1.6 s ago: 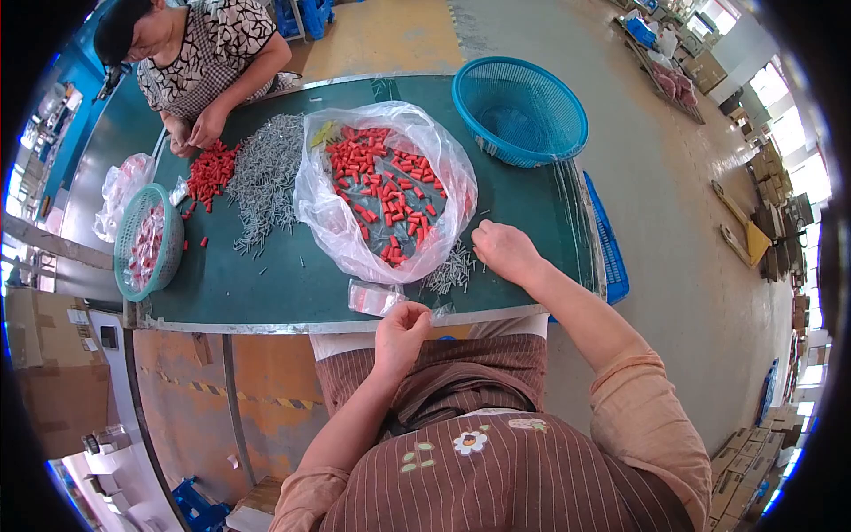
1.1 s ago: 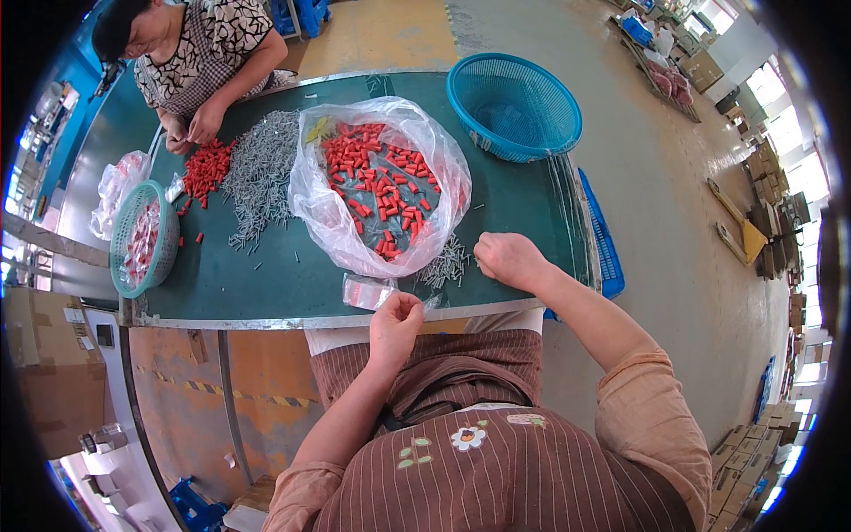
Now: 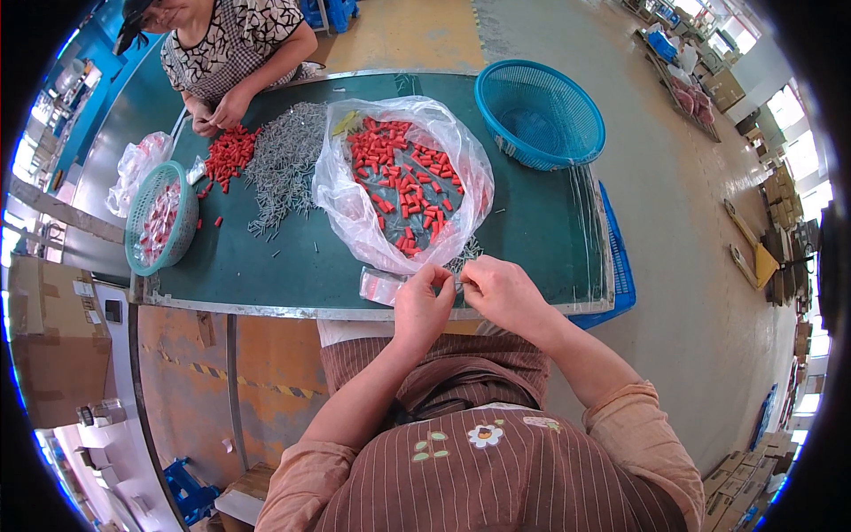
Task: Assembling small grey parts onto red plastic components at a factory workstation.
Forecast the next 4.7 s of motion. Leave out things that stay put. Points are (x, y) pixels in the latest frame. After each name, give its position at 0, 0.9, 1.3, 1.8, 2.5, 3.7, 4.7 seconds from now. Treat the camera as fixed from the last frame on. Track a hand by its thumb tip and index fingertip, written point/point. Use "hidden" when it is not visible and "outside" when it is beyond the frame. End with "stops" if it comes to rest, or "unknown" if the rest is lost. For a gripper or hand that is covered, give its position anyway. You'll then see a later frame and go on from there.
small clear zip bag: (456, 279) (454, 276) (435, 263) (425, 263) (434, 264) (410, 296) (329, 277)
left hand: (451, 282)/(448, 282) (447, 272)/(447, 273) (436, 262)/(434, 256) (413, 252)/(410, 251) (419, 254)/(418, 259) (395, 295)/(393, 298) (322, 280)/(321, 282)
right hand: (471, 288)/(472, 283) (479, 385)/(453, 376) outside (444, 268)/(435, 256) (450, 261)/(440, 257) (412, 194)/(415, 182) (430, 138)/(431, 132)

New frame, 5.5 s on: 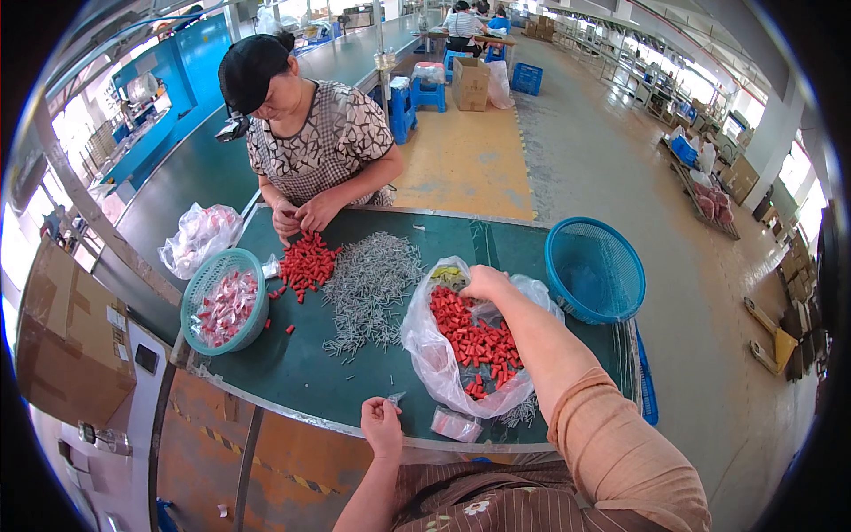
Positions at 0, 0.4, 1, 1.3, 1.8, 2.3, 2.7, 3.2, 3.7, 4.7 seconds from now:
small clear zip bag: (396, 399) (396, 399) (393, 399) (396, 398) (397, 397) (401, 396) (392, 392) (449, 419) (499, 422) (517, 405)
left hand: (388, 402)/(388, 402) (387, 402)/(387, 403) (385, 401)/(385, 402) (386, 402)/(386, 403) (388, 401)/(387, 401) (394, 399)/(393, 400) (382, 394)/(383, 397) (433, 416)/(435, 411) (491, 417)/(493, 421) (513, 398)/(508, 402)
right hand: (464, 296)/(472, 272) (482, 288)/(476, 278) (498, 279)/(492, 275) (498, 296)/(496, 293) (515, 299)/(514, 291) (518, 290)/(516, 288) (492, 354)/(495, 344) (493, 353)/(488, 347) (506, 345)/(499, 340) (532, 411)/(525, 399)

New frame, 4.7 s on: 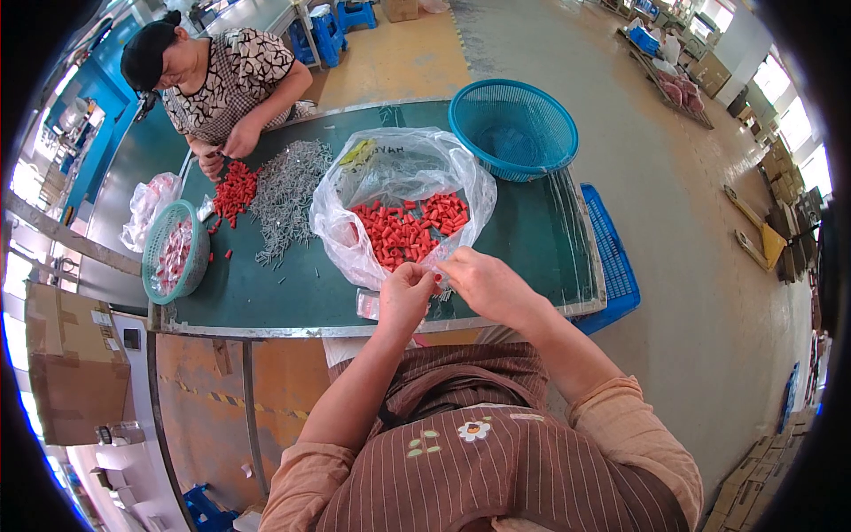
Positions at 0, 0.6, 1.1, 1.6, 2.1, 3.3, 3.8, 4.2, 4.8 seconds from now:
small clear zip bag: (439, 279) (458, 295) (441, 292) (452, 291) (452, 318) (454, 299) (454, 296) (474, 293) (613, 239)
left hand: (435, 273)/(433, 279) (449, 283)/(447, 288) (442, 281)/(438, 285) (457, 300)/(454, 295) (454, 310)/(454, 319) (438, 294)/(439, 298) (451, 295)/(452, 299) (465, 303)/(470, 306) (435, 280)/(458, 284)
right hand: (452, 282)/(442, 270) (469, 299)/(451, 275) (457, 296)/(450, 286) (464, 301)/(462, 293) (472, 321)/(467, 311) (463, 294)/(465, 294) (464, 294)/(465, 293) (485, 277)/(486, 279) (617, 241)/(616, 237)

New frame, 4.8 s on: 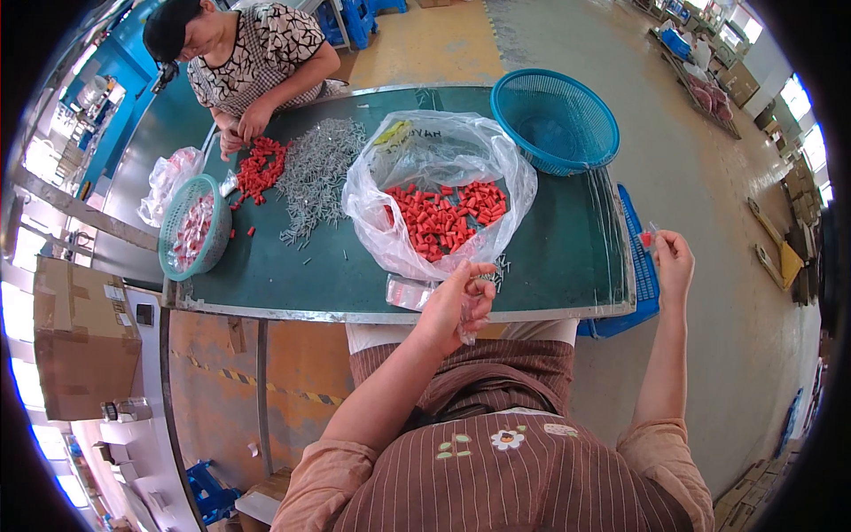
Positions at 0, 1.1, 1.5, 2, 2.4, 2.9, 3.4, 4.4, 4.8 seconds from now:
small clear zip bag: (468, 322) (498, 293) (484, 291) (487, 292) (485, 296) (489, 306) (484, 303) (479, 311) (477, 304)
left hand: (471, 264)/(493, 271) (484, 286)/(483, 286) (490, 295)/(486, 297) (481, 295)/(483, 297) (481, 297)/(478, 299) (489, 323)/(487, 324) (488, 316)/(485, 317) (478, 315)/(475, 315) (465, 320)/(462, 318)
right hand: (652, 240)/(651, 236) (502, 284)/(503, 287) (491, 287)/(492, 287) (494, 280)/(495, 282) (500, 290)/(506, 281) (501, 316)/(499, 313) (495, 312)/(495, 310) (488, 330)/(487, 326) (509, 290)/(502, 281)

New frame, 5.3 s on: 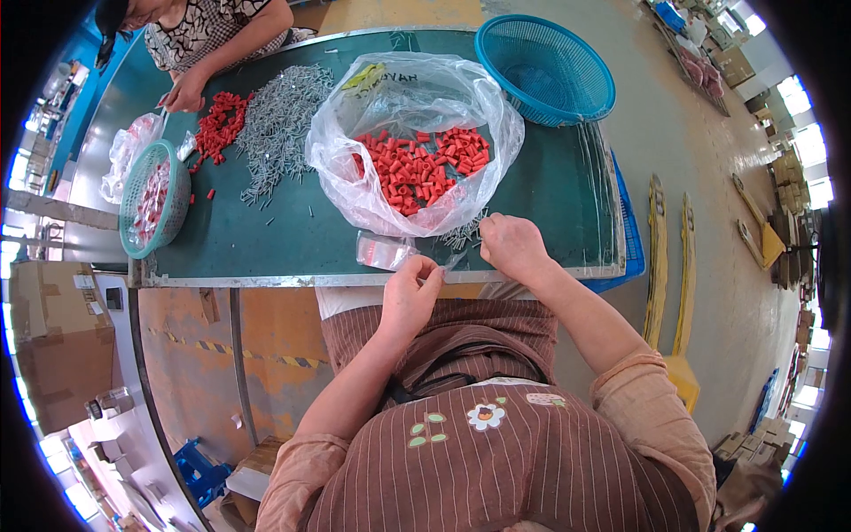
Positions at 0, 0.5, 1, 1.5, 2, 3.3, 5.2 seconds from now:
small clear zip bag: (453, 261) (457, 259) (457, 260) (458, 262) hidden (481, 254) (452, 245)
right hand: (489, 245)/(492, 239) (495, 249)/(498, 247) (496, 256)/(498, 256) (491, 248)/(491, 247) (494, 255)/(492, 251) (491, 263)/(488, 248) (472, 258)/(461, 250)

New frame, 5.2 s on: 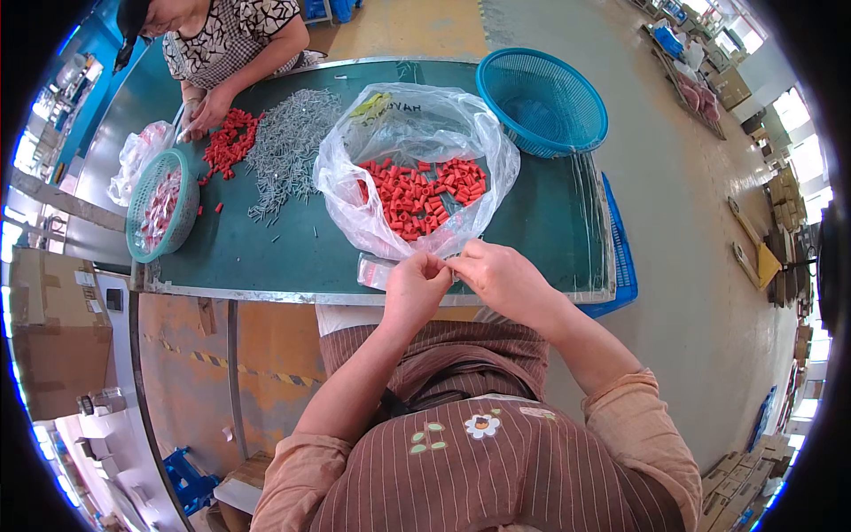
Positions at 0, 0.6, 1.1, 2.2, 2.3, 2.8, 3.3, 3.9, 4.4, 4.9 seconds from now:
small clear zip bag: (449, 265) (460, 263) (469, 274) (481, 267) (480, 261) (494, 273) (656, 237) hidden hidden hidden
small clear zip bag: hidden hidden hidden hidden hidden hidden (445, 314) (462, 290) (476, 272) (483, 288)
left hand: (448, 270)/(443, 274) (461, 267)/(453, 269) (466, 268)/(460, 270) (473, 266)/(473, 270) (474, 267)/(473, 272) (491, 273)/(488, 273) (463, 251)/(472, 249) (454, 266)/(456, 258) (475, 275)/(467, 284) (471, 279)/(468, 273)
right hand: (467, 277)/(458, 270) (481, 274)/(461, 245) (486, 280)/(481, 276) (498, 269)/(500, 262) (496, 266)/(498, 258) (501, 276)/(503, 264) (585, 257)/(589, 242) (466, 283)/(472, 282) (483, 280)/(480, 278) (487, 283)/(485, 267)

